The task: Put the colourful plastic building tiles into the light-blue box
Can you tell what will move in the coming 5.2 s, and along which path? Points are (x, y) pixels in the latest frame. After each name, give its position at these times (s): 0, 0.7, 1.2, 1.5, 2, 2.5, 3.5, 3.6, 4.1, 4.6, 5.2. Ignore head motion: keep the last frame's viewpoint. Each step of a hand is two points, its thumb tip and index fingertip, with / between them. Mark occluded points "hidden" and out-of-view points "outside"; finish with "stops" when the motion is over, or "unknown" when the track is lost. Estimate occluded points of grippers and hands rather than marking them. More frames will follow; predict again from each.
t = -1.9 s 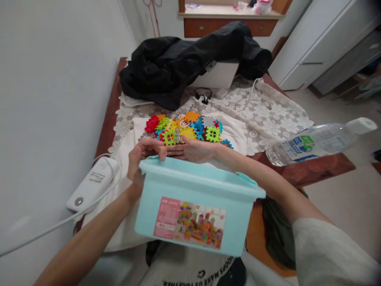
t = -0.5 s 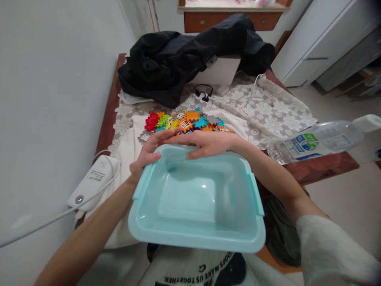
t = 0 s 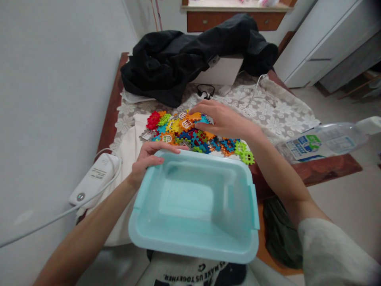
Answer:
light-blue plastic box: (195, 204) (202, 187) (201, 185) (202, 184) (202, 183) (201, 183) (199, 184) (198, 185) (197, 185) (199, 184) (200, 184)
bunch of orange, purple and teal tiles: hidden (199, 125) (201, 122) (204, 115) (194, 180) stops
bunch of red and lime tiles: hidden hidden hidden hidden hidden (196, 125) (178, 163) (179, 165) (183, 165) (185, 182) (185, 182)
left hand: (164, 163)/(178, 151) (166, 156)/(174, 149) (165, 152)/(171, 146) (165, 152)/(172, 145) (165, 151)/(172, 145) (165, 152)/(173, 145) (164, 152)/(173, 145) (164, 151)/(173, 145) (163, 150)/(172, 145) (163, 148)/(169, 151) (163, 148)/(170, 150)
right hand: (195, 127)/(188, 119) (199, 136)/(188, 123) (195, 127)/(190, 124) (196, 123)/(188, 117) (192, 125)/(186, 116) (204, 124)/(195, 122) (185, 163)/(190, 160) (185, 163)/(187, 160) (185, 163)/(187, 161) (191, 126)/(188, 122) (209, 125)/(205, 127)

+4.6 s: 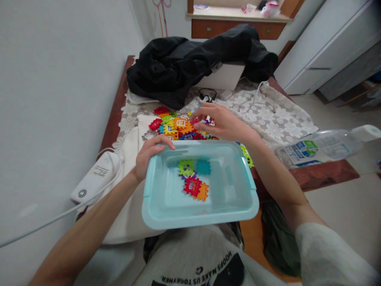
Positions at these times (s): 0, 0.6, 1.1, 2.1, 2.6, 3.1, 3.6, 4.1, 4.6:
bunch of grey and purple tiles: hidden (209, 123) (201, 118) (192, 181) (192, 181) (192, 181) (192, 181) (192, 181) hidden
bunch of red, teal and grey tiles: hidden hidden hidden (207, 127) (196, 127) (184, 193) stops
bunch of red and purple window tiles: hidden hidden hidden hidden hidden (200, 126) (200, 131) (200, 127) (192, 169)
right hand: (194, 128)/(191, 124) (211, 128)/(207, 129) (202, 123)/(207, 124) (206, 134)/(203, 130) (197, 132)/(195, 126) (195, 134)/(190, 115) (198, 134)/(194, 130) (199, 132)/(203, 129) (196, 174)/(185, 168)

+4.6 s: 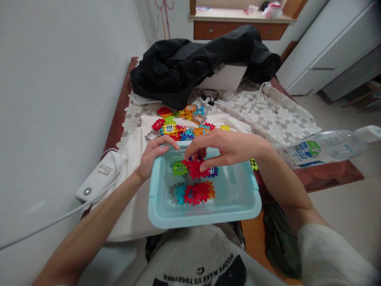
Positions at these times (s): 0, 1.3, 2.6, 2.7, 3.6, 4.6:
bunch of orange and blue tiles: hidden (208, 117) (218, 183) stops
right hand: (199, 173)/(189, 167) (202, 115)/(206, 110) (200, 135)/(195, 129) (199, 133)/(196, 128) (202, 136)/(195, 125) (199, 133)/(197, 128)

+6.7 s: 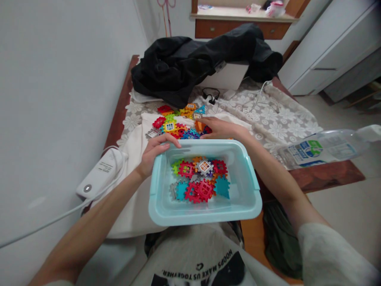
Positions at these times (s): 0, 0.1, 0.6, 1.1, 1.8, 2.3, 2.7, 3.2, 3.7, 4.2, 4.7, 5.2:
bunch of teal, blue and grey arch-window tiles: hidden hidden hidden (195, 131) (193, 132) (195, 131) (211, 111) (179, 181) stops
right hand: (200, 137)/(194, 120) (201, 135)/(195, 123) (192, 135)/(190, 125) (192, 142)/(186, 131) (192, 139)/(192, 133) (194, 136)/(195, 130) (211, 109)/(212, 104) (195, 127)/(189, 129) (195, 139)/(190, 137) (197, 139)/(196, 137) (197, 145)/(195, 144) (198, 144)/(198, 142)

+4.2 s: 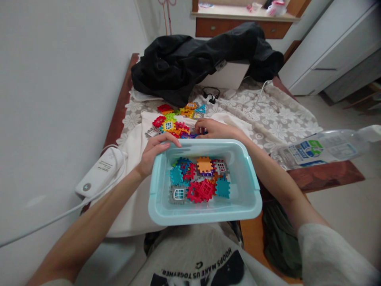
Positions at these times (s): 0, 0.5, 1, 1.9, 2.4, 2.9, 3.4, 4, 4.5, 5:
bunch of blue, orange and cyan tiles: (201, 133) (200, 134) (201, 134) (206, 139) (203, 176) stops
bunch of lime and orange window tiles: hidden hidden hidden hidden hidden hidden (234, 136) (232, 136) (235, 137) (269, 138)
right hand: (197, 139)/(196, 137) (197, 144)/(195, 143) (198, 144)/(198, 142) (215, 139)/(211, 131) (227, 121)/(219, 125) (241, 161)/(244, 141) (227, 141)/(221, 136) (226, 140)/(222, 136) (230, 139)/(231, 143) (257, 127)/(258, 134)

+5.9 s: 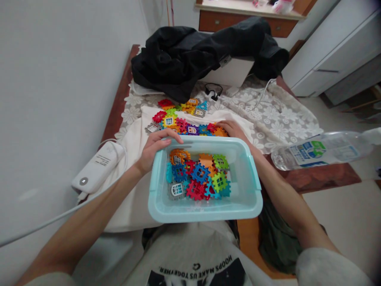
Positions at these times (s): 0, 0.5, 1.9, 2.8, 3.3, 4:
bunch of orange, lime, yellow and grey tiles: (220, 130) (221, 129) (235, 110) (193, 180) stops
right hand: (218, 136)/(214, 126) (219, 135)/(218, 129) (235, 87)/(238, 104) (205, 182)/(181, 164) (209, 136)/(204, 126) (208, 137)/(203, 129)

